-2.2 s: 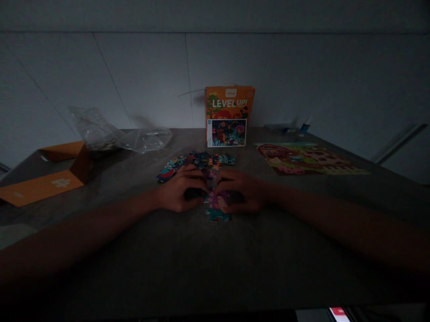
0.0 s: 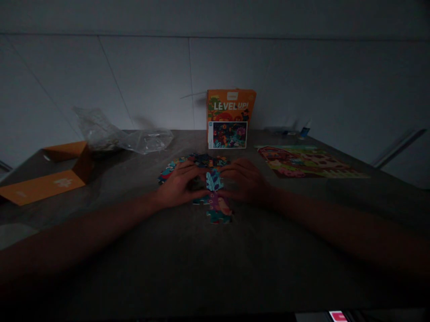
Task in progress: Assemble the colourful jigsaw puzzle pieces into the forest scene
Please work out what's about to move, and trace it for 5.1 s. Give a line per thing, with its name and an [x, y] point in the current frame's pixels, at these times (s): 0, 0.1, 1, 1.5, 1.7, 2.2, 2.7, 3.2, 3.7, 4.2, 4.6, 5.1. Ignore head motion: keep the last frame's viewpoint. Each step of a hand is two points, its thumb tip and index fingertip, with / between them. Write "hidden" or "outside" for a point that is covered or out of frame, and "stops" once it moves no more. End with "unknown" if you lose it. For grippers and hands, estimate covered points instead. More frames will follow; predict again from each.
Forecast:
puzzle piece with light blue branches: hidden hidden [226, 168] [220, 168] [214, 184] [214, 186] [214, 185] [190, 159] hidden hidden hidden hidden
teal and orange puzzle piece: hidden hidden hidden hidden hidden hidden hidden [221, 162] [221, 162] [221, 162] [225, 168] [230, 171]
left hand: [209, 192]/[209, 176] [210, 191]/[209, 175] [196, 177]/[201, 166] [205, 186]/[211, 164] [207, 192]/[214, 172] [206, 192]/[213, 177] [206, 189]/[213, 176] [185, 162]/[185, 153] unknown
right hand: [219, 192]/[216, 179] [219, 189]/[217, 173] [227, 176]/[228, 169] [228, 173]/[225, 169] [222, 181]/[222, 174] [221, 183]/[219, 181] [221, 182]/[218, 179] [230, 168]/[227, 165] [230, 172]/[227, 164] [225, 174]/[223, 165] [229, 173]/[227, 167] [226, 179]/[226, 168]

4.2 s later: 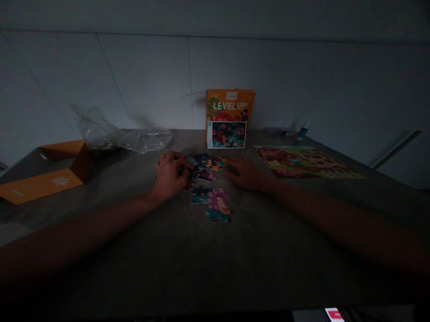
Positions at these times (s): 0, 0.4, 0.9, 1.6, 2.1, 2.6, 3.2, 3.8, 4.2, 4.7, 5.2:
teal and orange puzzle piece: [219, 163] [224, 168] [229, 171] [214, 182] [214, 181] [213, 181] [214, 180] [179, 167] hidden hidden hidden
orange and yellow puzzle piece: hidden hidden hidden hidden hidden hidden hidden [217, 166] [217, 166] [222, 170] [225, 169]
left hand: [187, 168]/[191, 169] [188, 170]/[192, 172] [193, 174]/[197, 175] [210, 195]/[211, 173] [210, 193]/[211, 174] [210, 193]/[210, 175] [210, 192]/[211, 174] [186, 166]/[178, 157] [192, 170]/[192, 162] [193, 174]/[196, 172] [195, 177]/[199, 173]
right hand: [224, 174]/[222, 165] [228, 173]/[226, 167] [225, 179]/[225, 167] [219, 194]/[216, 181] [217, 192]/[214, 177] [218, 193]/[216, 178] [218, 191]/[217, 174] [226, 176]/[223, 166] [223, 177]/[216, 169] [224, 176]/[222, 170] [226, 175]/[224, 165]

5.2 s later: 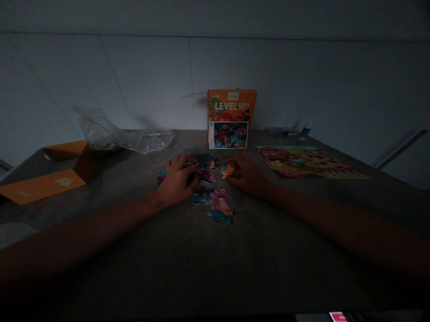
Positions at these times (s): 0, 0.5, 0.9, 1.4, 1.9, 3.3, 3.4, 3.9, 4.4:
orange and yellow puzzle piece: [227, 170] [220, 179] [217, 186] [216, 186] [216, 186] [216, 185] [216, 185] [216, 185] [198, 158]
left hand: [197, 177]/[200, 174] [207, 186]/[215, 170] [209, 192]/[215, 175] [209, 192]/[210, 183] [209, 193]/[206, 184] [206, 187]/[204, 183] [206, 187]/[204, 183] [205, 186]/[204, 183] [190, 163]/[188, 164]
right hand: [228, 176]/[225, 166] [227, 178]/[222, 177] [224, 185]/[220, 184] [222, 192]/[215, 181] [220, 196]/[214, 177] [221, 195]/[214, 177] [221, 195]/[214, 178] [221, 196]/[214, 179] [227, 177]/[223, 167]

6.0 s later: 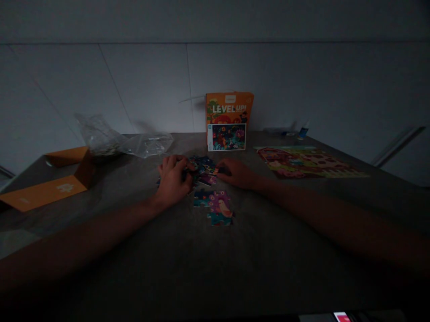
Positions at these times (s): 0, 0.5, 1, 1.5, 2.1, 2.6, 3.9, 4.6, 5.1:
dark blue puzzle piece with yellow stripes: [214, 169] [214, 168] [208, 175] [205, 181] [209, 183] [209, 183] hidden hidden hidden
purple puzzle piece: [208, 180] [208, 180] hidden hidden hidden hidden [211, 182] [215, 183] [216, 184]
left hand: [188, 175]/[192, 169] [197, 177]/[199, 163] [200, 178]/[200, 157] [199, 175]/[201, 170] [201, 183]/[208, 175] [200, 182]/[202, 179] [197, 184]/[205, 188] [198, 189]/[208, 192] [199, 188]/[208, 190]
right hand: [217, 176]/[216, 169] [221, 167]/[215, 165] [216, 178]/[208, 172] [213, 189]/[206, 180] [217, 187]/[218, 186] [217, 186]/[218, 185] [217, 182]/[209, 180] [220, 185]/[207, 178] [221, 184]/[214, 178]

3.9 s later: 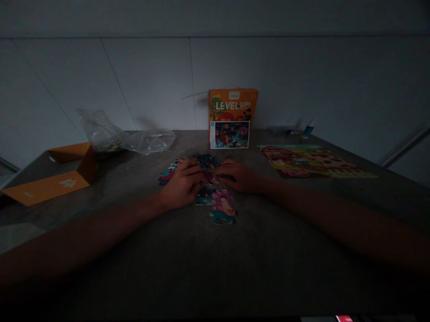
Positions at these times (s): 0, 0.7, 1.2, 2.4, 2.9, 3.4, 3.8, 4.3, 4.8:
left hand: [199, 182]/[207, 185] [200, 186]/[210, 190] [201, 186]/[210, 188] [204, 179]/[208, 174] [206, 181]/[208, 169] [205, 180]/[210, 178] [202, 178]/[210, 178] [204, 180]/[210, 177] [210, 189]/[212, 188]
right hand: [219, 180]/[212, 177] [222, 183]/[209, 176] [223, 182]/[216, 176] [216, 184]/[218, 185] [218, 181]/[226, 184] [219, 182]/[226, 186] [219, 182]/[228, 187] [219, 176]/[225, 181] [218, 172]/[222, 177]

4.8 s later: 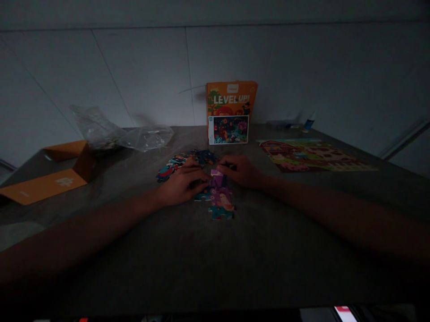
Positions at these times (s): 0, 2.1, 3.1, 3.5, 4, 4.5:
purple puzzle piece: [218, 177] [240, 191] stops
right hand: [217, 168]/[220, 172] [233, 180]/[244, 184] [231, 182]/[234, 183] [232, 183]/[235, 183] [237, 175]/[237, 176] [241, 175]/[237, 176]

